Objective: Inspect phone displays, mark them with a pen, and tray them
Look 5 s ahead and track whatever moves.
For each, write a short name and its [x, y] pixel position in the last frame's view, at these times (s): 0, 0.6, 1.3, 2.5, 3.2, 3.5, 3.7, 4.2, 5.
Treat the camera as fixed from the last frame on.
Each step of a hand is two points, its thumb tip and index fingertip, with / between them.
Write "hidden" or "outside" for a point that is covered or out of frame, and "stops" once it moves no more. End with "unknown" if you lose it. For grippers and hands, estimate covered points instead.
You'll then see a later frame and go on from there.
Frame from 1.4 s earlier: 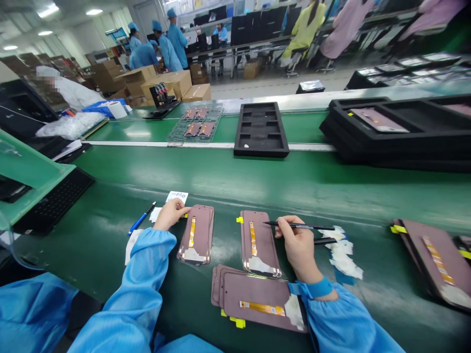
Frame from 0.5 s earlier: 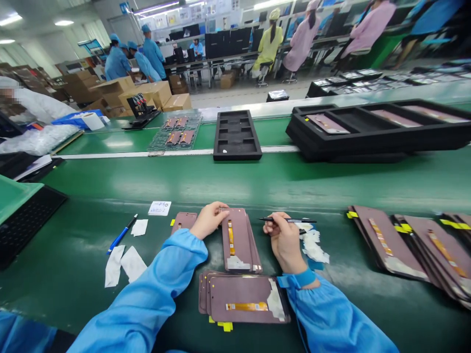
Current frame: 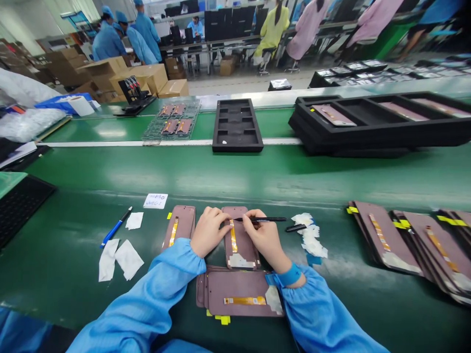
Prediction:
black marker pen: [261, 219] [255, 219] [275, 219] [288, 215] [260, 220] [256, 220] [257, 220] [272, 219] [282, 215]
pink-backed phone display with orange cable: [179, 227] [179, 227] [174, 239] [238, 235] [240, 239] stops
left hand: [232, 226]/[232, 221] [232, 227]/[233, 220] [184, 209]/[173, 215] [227, 206]/[226, 205] [236, 225]/[235, 220] [236, 225]/[235, 221] [236, 226]/[234, 221] [206, 210]/[200, 209] [177, 203]/[173, 204]
right hand: [244, 216]/[245, 220] [240, 218]/[241, 223] [257, 214]/[259, 220] [271, 210]/[272, 217] [243, 219]/[245, 222] [240, 219]/[242, 222] [240, 219]/[242, 223] [254, 215]/[255, 222] [267, 210]/[269, 215]

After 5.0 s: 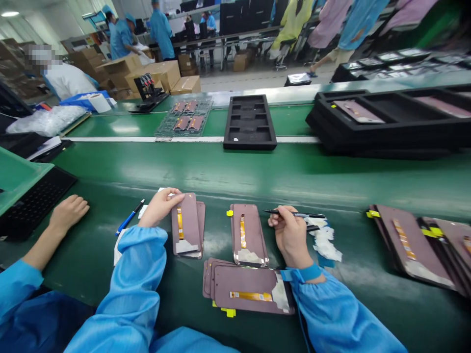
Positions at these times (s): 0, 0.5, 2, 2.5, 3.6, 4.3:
black marker pen: [294, 214] [297, 214] [289, 216] [292, 216] [235, 224] [209, 215]
pink-backed phone display with orange cable: [185, 224] [248, 234] stops
pink-backed phone display with orange cable: [201, 224] [201, 224] [201, 224] [192, 231] [203, 230] [202, 235]
left hand: [188, 196]/[184, 198] [247, 206]/[246, 205] [208, 204]/[204, 206] [184, 211]/[183, 212] [207, 250]/[206, 225] [187, 231]/[192, 220]
right hand: [278, 208]/[280, 213] [278, 208]/[279, 214] [271, 210]/[272, 216] [269, 212]/[271, 216] [215, 224]/[217, 223] [191, 215]/[195, 217]

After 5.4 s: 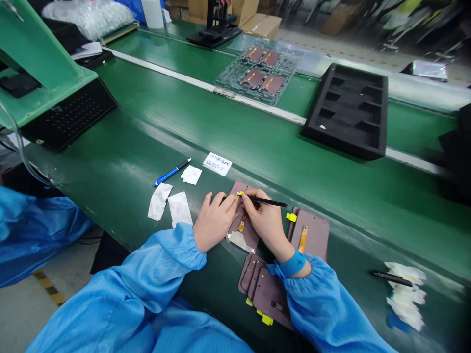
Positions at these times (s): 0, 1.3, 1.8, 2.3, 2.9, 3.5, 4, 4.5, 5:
black marker pen: [264, 201] outside outside outside outside outside stops
black pen cap: [391, 278] hidden [387, 255] [388, 264] hidden hidden hidden hidden hidden
pink-backed phone display with orange cable: [245, 224] [253, 210] [249, 205] stops
pink-backed phone display with yellow tab: [237, 192] [237, 192] [237, 192] [237, 192] [237, 192] [237, 192] [237, 192] [237, 192] [227, 208]
stack of pink-backed phone displays: hidden hidden hidden hidden hidden hidden hidden [306, 239] [294, 223]
left hand: [238, 213]/[239, 198] [276, 218]/[278, 205] [388, 265]/[387, 256] [406, 278]/[408, 278] [424, 310]/[426, 306] [276, 213]/[261, 197] [310, 241]/[300, 228] [307, 241]/[294, 227] [236, 200]/[234, 185]
right hand: [244, 196]/[242, 198] outside/[448, 286] outside outside outside/[445, 271] [421, 284]/[416, 265] [341, 257]/[337, 248] [301, 238]/[309, 239] [296, 227]/[295, 229]

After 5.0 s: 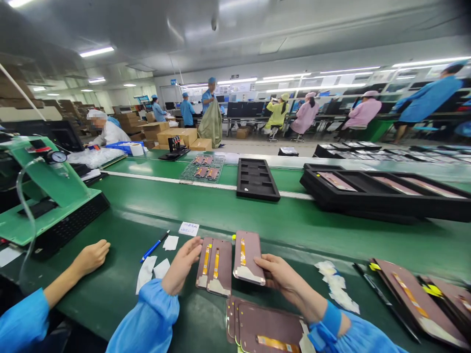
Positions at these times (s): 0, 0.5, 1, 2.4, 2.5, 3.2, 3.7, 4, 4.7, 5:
stack of pink-backed phone displays: [249, 258] [213, 266] [213, 264] [210, 260] [211, 260] [209, 257] [212, 236] [220, 239] [215, 244] [212, 241]
left hand: [203, 247]/[203, 241] [210, 271]/[208, 255] [209, 266]/[205, 252] [204, 262]/[201, 249] [204, 261]/[202, 249] [203, 259]/[203, 250] [221, 243]/[203, 225] [232, 242]/[212, 222] [219, 246]/[207, 223] [216, 248]/[208, 225]
right hand: [250, 260]/[252, 263] [216, 271]/[218, 269] [223, 252]/[224, 252] unknown

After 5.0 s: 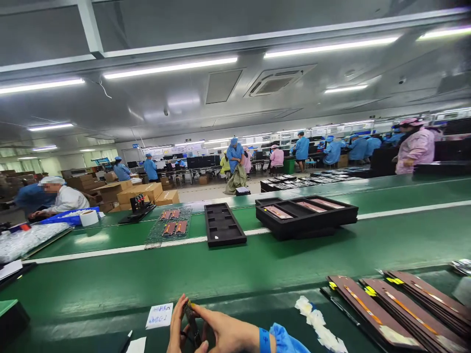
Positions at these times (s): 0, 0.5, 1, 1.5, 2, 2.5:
stack of pink-backed phone displays: [193, 326] [199, 331] stops
left hand: [198, 336]/[186, 302] outside/[196, 304] outside/[194, 304] outside/[194, 304] unknown
right hand: outside/[184, 309] outside/[194, 316] outside/[193, 316] outside/[195, 314] outside/[191, 318] outside/[190, 322]

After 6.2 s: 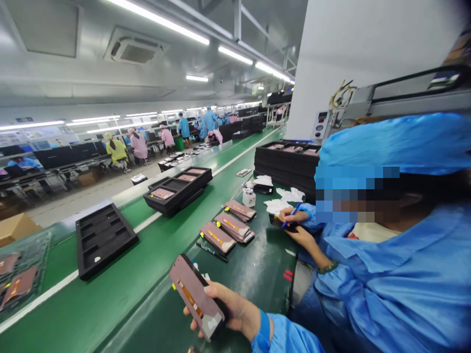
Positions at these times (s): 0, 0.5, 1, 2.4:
stack of pink-backed phone displays: [197, 296] [206, 291] [211, 278] [188, 286]
right hand: [207, 291]/[186, 292] [215, 280]/[195, 289] [218, 266]/[199, 282] [201, 308]/[191, 272]

